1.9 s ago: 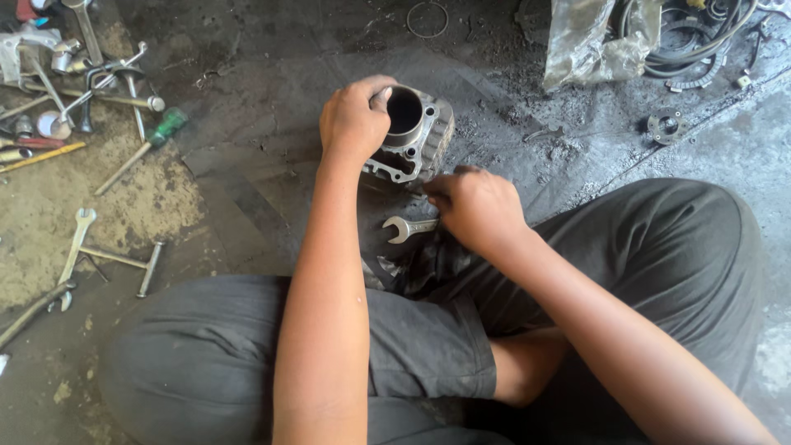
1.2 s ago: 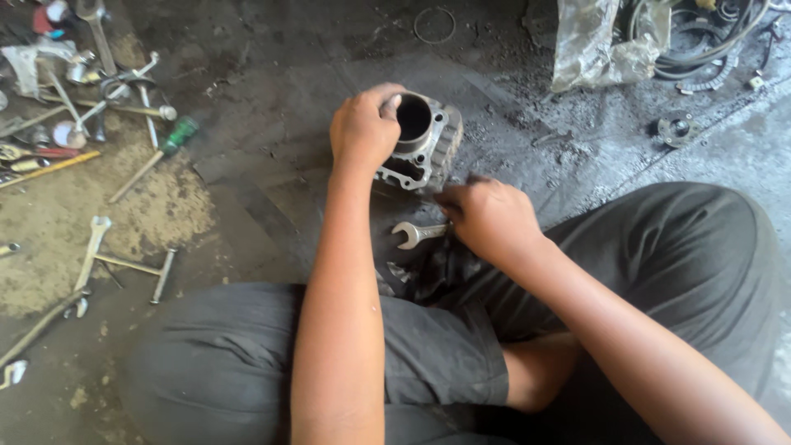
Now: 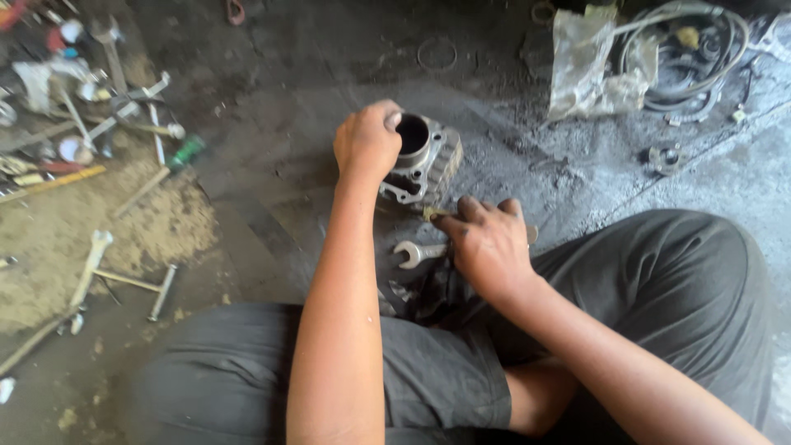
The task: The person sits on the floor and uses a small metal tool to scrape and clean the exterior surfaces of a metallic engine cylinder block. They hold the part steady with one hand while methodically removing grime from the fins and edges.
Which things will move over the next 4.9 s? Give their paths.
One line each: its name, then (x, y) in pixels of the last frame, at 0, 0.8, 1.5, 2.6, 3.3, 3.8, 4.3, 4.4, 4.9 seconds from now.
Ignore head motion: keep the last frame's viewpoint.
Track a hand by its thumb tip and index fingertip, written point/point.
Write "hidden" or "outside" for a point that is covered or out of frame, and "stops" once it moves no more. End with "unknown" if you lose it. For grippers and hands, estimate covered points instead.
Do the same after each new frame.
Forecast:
small flat metal scraper: (431, 215) (437, 207) (436, 201) (428, 199) (427, 204) (428, 206) (442, 209) (435, 216) (467, 208)
right hand: (460, 231)/(434, 218) (466, 229)/(438, 210) (467, 224)/(435, 202) (456, 230)/(428, 208) (435, 214)/(430, 202) (435, 211)/(437, 199) (439, 215)/(438, 206) (436, 226)/(434, 216) (463, 218)/(461, 207)

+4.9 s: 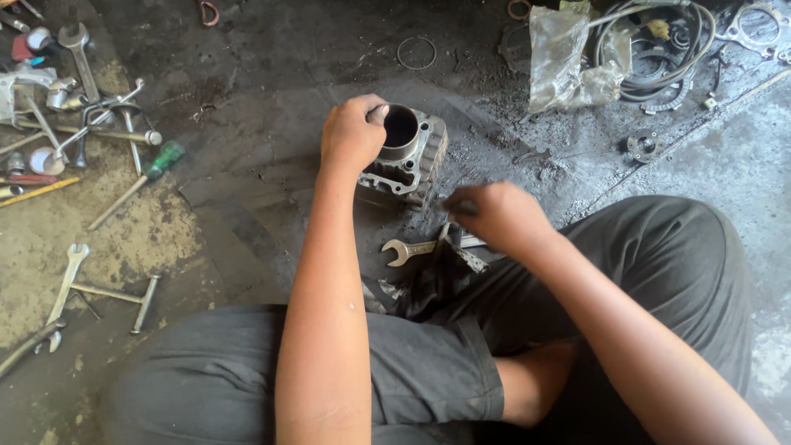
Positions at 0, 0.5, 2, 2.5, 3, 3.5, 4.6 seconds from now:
finned metal engine cylinder block: (402, 155) (399, 163) (378, 145) (376, 149) (377, 154) (397, 163) (399, 162)
small flat metal scraper: (455, 206) (473, 181) (486, 141) (471, 160) (468, 182) (429, 191) (414, 198)
left hand: (383, 107)/(384, 105) (376, 129)/(390, 114) (349, 115)/(348, 108) (354, 125)/(320, 94) (356, 132)/(342, 124) (378, 145)/(366, 119) (385, 135)/(373, 115)
right hand: (451, 217)/(450, 206) (458, 189)/(466, 174) (487, 152)/(497, 142) (472, 177)/(484, 170) (454, 188)/(460, 180) (419, 198)/(434, 196) (411, 206)/(428, 209)

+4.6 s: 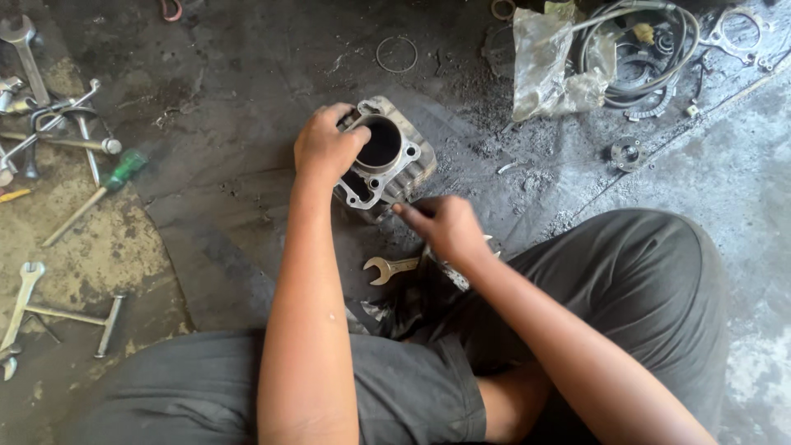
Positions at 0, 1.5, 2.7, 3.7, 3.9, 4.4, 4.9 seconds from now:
right hand: (395, 207)/(413, 209) (405, 208)/(426, 211) (412, 204)/(423, 232) (408, 208)/(421, 225) (408, 208)/(421, 223) (408, 207)/(423, 224) (402, 198)/(420, 218)

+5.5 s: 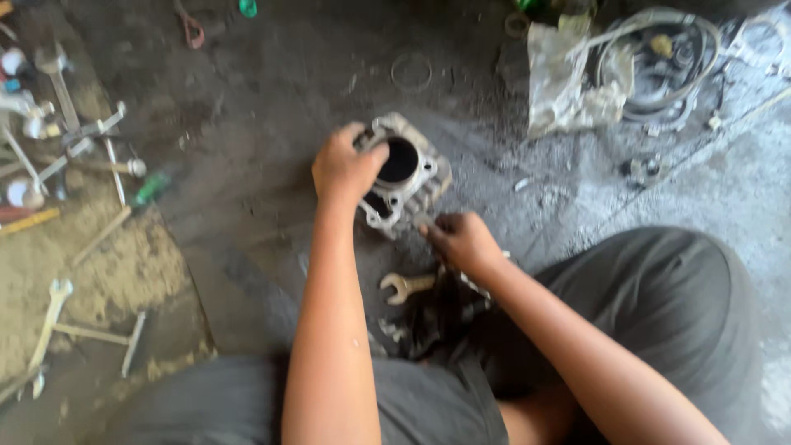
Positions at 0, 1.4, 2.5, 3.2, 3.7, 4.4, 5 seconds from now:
finned metal engine cylinder block: (398, 174) (396, 173) (386, 165) (394, 166) (392, 168) (378, 163) (383, 164)
small flat metal scraper: (421, 222) (442, 214) (422, 213) (425, 211) (426, 212) (435, 205) (397, 250)
left hand: (385, 145)/(364, 126) (386, 139)/(370, 129) (357, 126)/(363, 120) (370, 130)/(361, 121) (367, 131)/(364, 122) (345, 129)/(344, 128) (349, 129)/(346, 130)
right hand: (421, 226)/(436, 246) (439, 222)/(450, 236) (429, 213)/(432, 214) (434, 215)/(442, 223) (444, 225)/(445, 225) (440, 200)/(447, 216) (399, 249)/(414, 257)

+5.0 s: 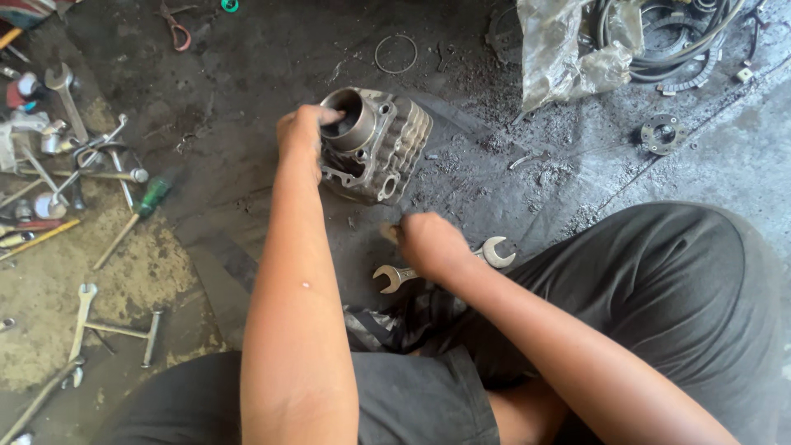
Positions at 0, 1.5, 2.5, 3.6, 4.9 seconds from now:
finned metal engine cylinder block: (372, 146) (361, 138) (372, 141) (370, 135) (371, 124)
small flat metal scraper: (392, 232) (434, 185) (388, 231) (396, 227) (414, 178)
left hand: (332, 113)/(332, 113) (322, 111)/(316, 116) (336, 112)/(323, 128) (337, 111)/(328, 116) (335, 108)/(321, 118)
right hand: (393, 231)/(410, 238) (431, 182)/(438, 203) (379, 226)/(393, 229) (405, 218)/(413, 222) (433, 192)/(428, 189)

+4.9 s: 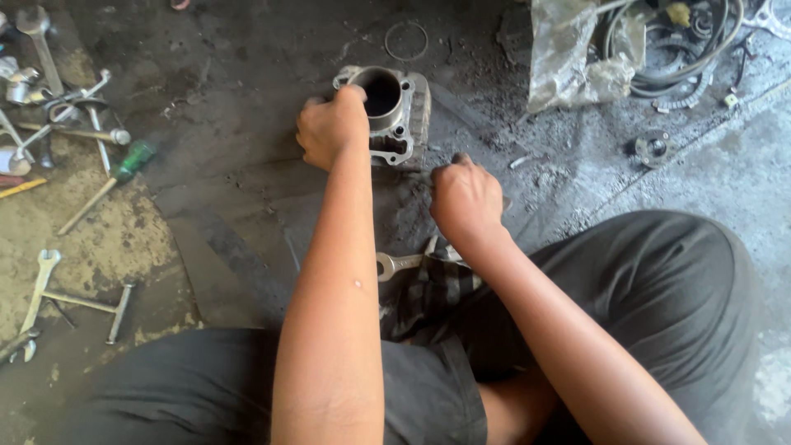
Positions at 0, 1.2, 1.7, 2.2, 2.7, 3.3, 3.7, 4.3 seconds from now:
small flat metal scraper: (426, 177) (425, 184) (422, 184) (430, 189) (423, 193) (428, 180) stops
left hand: (355, 96)/(336, 105) (355, 95)/(350, 107) stops
right hand: (445, 193)/(439, 189) (435, 189)/(427, 184) (432, 192)/(422, 184) (433, 199)/(429, 185) (428, 199)/(426, 185) (430, 191)/(428, 181) stops

